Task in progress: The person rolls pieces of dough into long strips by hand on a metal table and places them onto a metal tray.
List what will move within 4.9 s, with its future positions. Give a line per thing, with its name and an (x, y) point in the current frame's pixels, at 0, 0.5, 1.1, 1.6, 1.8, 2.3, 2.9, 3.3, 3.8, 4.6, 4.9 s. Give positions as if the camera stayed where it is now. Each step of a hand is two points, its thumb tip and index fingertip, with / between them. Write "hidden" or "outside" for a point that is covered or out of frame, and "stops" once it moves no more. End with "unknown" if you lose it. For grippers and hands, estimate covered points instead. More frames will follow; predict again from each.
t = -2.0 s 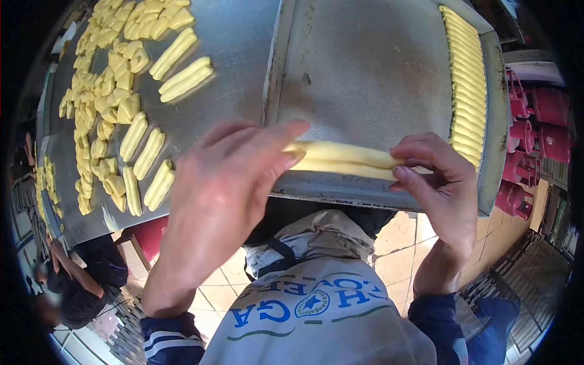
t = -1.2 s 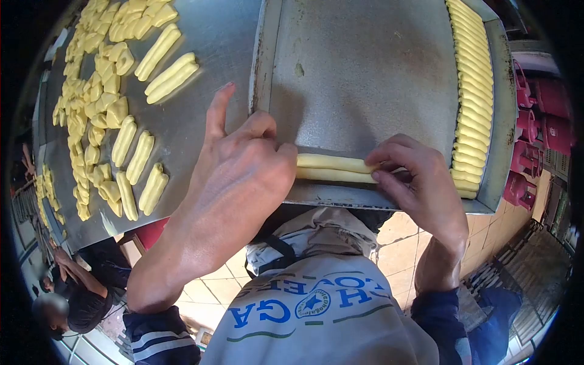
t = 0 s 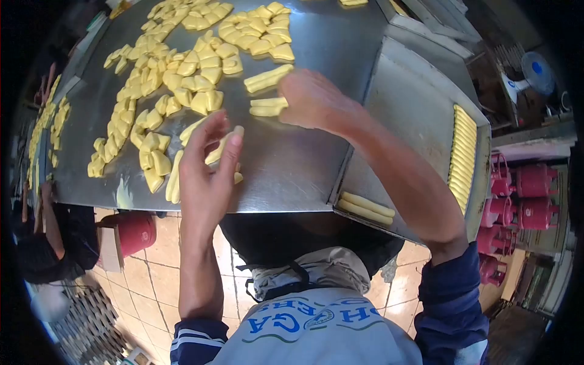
double-rolled yellow dough strip: (276, 107) (395, 167) (380, 192) (387, 198) (384, 197) (401, 176) (360, 190) (371, 194) stops
double-rolled yellow dough strip: (268, 78) (268, 78) (268, 78) (268, 78) (268, 78) (268, 78) (268, 78) (268, 78) (266, 79) (388, 172) (379, 178)
left hand: (237, 133)/(222, 113) (362, 154)/(359, 142) (359, 184)/(359, 176) (359, 203)/(379, 190) (375, 180)/(397, 164) (302, 149)/(297, 128) (293, 153)/(291, 132) (292, 154)/(289, 131) (287, 151)/(280, 129) (367, 161)/(379, 151) (359, 163)/(361, 161)
right hand: (290, 114)/(289, 101) (433, 174)/(427, 161) (400, 200)/(395, 193) (403, 201)/(397, 195) (405, 198)/(397, 191) (329, 245)/(308, 231) (359, 183)/(359, 174) (337, 85)/(328, 74) (277, 68)/(281, 62) (410, 177)/(407, 164) (402, 184)/(399, 175)

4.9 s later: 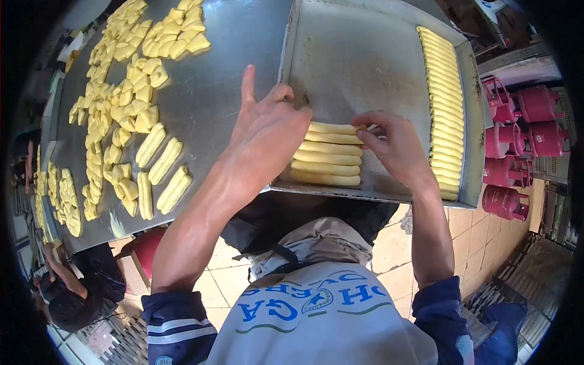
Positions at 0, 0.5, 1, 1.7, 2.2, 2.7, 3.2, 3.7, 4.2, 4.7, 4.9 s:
double-rolled yellow dough strip: (332, 133) (350, 140) hidden hidden (330, 134) stops
double-rolled yellow dough strip: (151, 145) (151, 145) (151, 145) (138, 151) (229, 81) (335, 112) (334, 114) (345, 119) (337, 117) (324, 114) (329, 115)
left hand: (291, 126)/(297, 122) (316, 141)/(331, 118) (231, 143)/(228, 133) (233, 149)/(223, 134) (177, 96)/(214, 78) (300, 101)/(304, 97) (298, 106)/(298, 103) (305, 120)/(317, 117) (294, 73)/(311, 45) (128, 173)/(122, 158) (120, 205)/(111, 196)
right hand: (362, 134)/(357, 124) (366, 134)/(358, 116) (159, 122)/(153, 117) (134, 142)/(133, 136) (234, 53)/(232, 41) (364, 113)/(356, 102) (364, 116)/(354, 106) (367, 121)/(356, 109) (371, 108)/(362, 98) (334, 117)/(319, 103) (224, 125)/(204, 113)

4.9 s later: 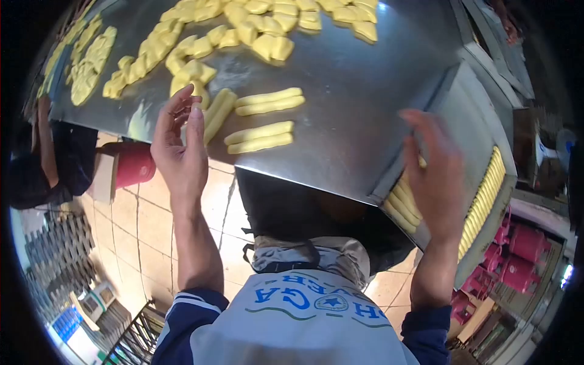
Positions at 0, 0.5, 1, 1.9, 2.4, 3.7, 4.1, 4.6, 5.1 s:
double-rolled yellow dough strip: (259, 138) (255, 138) (420, 120) (439, 164) (439, 173) (422, 157) (424, 155) (432, 162) (432, 162)
left hand: (197, 109)/(190, 89) (181, 109)/(173, 90) (352, 94)/(384, 98) (429, 143)/(427, 141) (431, 157)/(430, 157) (215, 108)/(212, 82) (227, 111)/(225, 81) (198, 109)/(191, 82) (177, 115)/(170, 94)
right hand: (408, 142)/(399, 117) (281, 141)/(278, 123) (466, 133)/(460, 106) (455, 178)/(453, 170) (451, 181)/(446, 167) (434, 162)/(423, 152) (435, 153)/(426, 145) (446, 114)/(446, 100) (287, 104)/(286, 93)

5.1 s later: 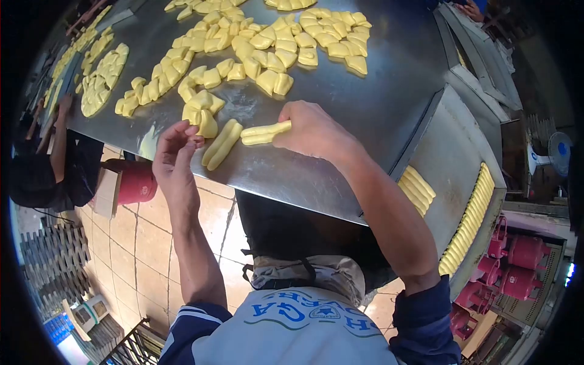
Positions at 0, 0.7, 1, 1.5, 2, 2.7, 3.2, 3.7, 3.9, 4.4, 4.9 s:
double-rolled yellow dough strip: (267, 133) (439, 151) (434, 175) (430, 183) (426, 173) (419, 182) (422, 174) (426, 173) (423, 175) stops
left hand: (191, 140)/(185, 121) (426, 136)/(425, 122) (422, 153)/(423, 152) (420, 167)/(421, 168) (449, 133)/(458, 125) (346, 126)/(348, 115) (331, 130)/(336, 119) (329, 131)/(333, 119) (332, 134)/(335, 122) (298, 126)/(300, 111) (140, 156)/(135, 145)
right hand: (287, 136)/(286, 126) (460, 162)/(457, 149) (447, 180)/(444, 171) (439, 183)/(437, 173) (446, 181)/(445, 171) (410, 168)/(408, 162) (420, 165)/(417, 157) (442, 175)/(437, 166) (423, 165)/(416, 159) (424, 158)/(422, 149) (281, 125)/(266, 118)

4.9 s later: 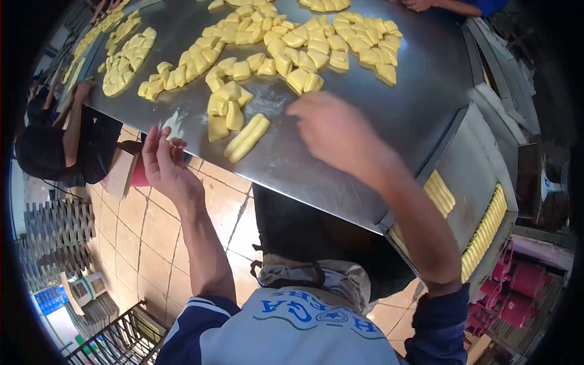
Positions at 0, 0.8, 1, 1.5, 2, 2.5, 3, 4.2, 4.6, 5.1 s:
double-rolled yellow dough strip: (246, 138) (357, 97) (455, 136) (450, 176) (445, 180) (444, 182) (483, 201) stops
rectangular metal tray: (458, 203) (458, 203) (458, 203) (458, 203) (458, 203) (458, 203) (458, 203) (497, 219) (497, 213) (497, 213)
left hand: (162, 140)/(157, 128) (311, 102)/(340, 104) (448, 121)/(445, 118) (455, 168)/(456, 163) (447, 169)/(446, 165) (450, 173)/(449, 176) (486, 164)/(494, 153) (395, 120)/(397, 103) (450, 169)/(461, 142) (422, 164)/(429, 144)
right hand: (311, 126)/(297, 116) (402, 91)/(397, 80) (496, 153)/(491, 142) (469, 190)/(468, 183) (463, 193)/(460, 186) (460, 196)/(456, 186) (469, 198)/(467, 188) (468, 206)/(476, 187) (456, 268)/(464, 236) outside/(457, 355)

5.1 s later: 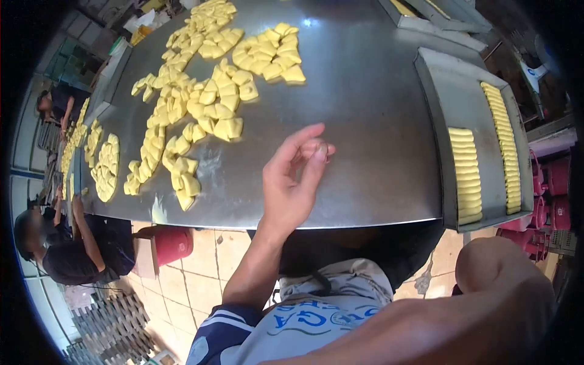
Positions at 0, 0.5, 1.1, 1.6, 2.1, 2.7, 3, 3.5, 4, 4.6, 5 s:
piece of yellow dough: (294, 75) (294, 75) (294, 75) (294, 75) (283, 97) (320, 155) (328, 163) (325, 170) (323, 177) stops
left hand: (322, 152)/(322, 128) (325, 154)/(323, 128) (329, 188)/(316, 147) (225, 200)/(231, 175) (251, 186)/(223, 159) (319, 163)/(311, 137) (313, 155)/(328, 140) (319, 170)/(315, 153) (311, 186)/(311, 164) (314, 178)/(280, 154) (307, 178)/(273, 167)
right hand: outside outside (332, 141)/(321, 131) (295, 51)/(292, 40) (279, 100)/(290, 86) (327, 160)/(321, 142) (341, 161)/(334, 154) (334, 170)/(330, 155) (318, 176)/(313, 157) (333, 169)/(341, 121) (341, 161)/(358, 118)

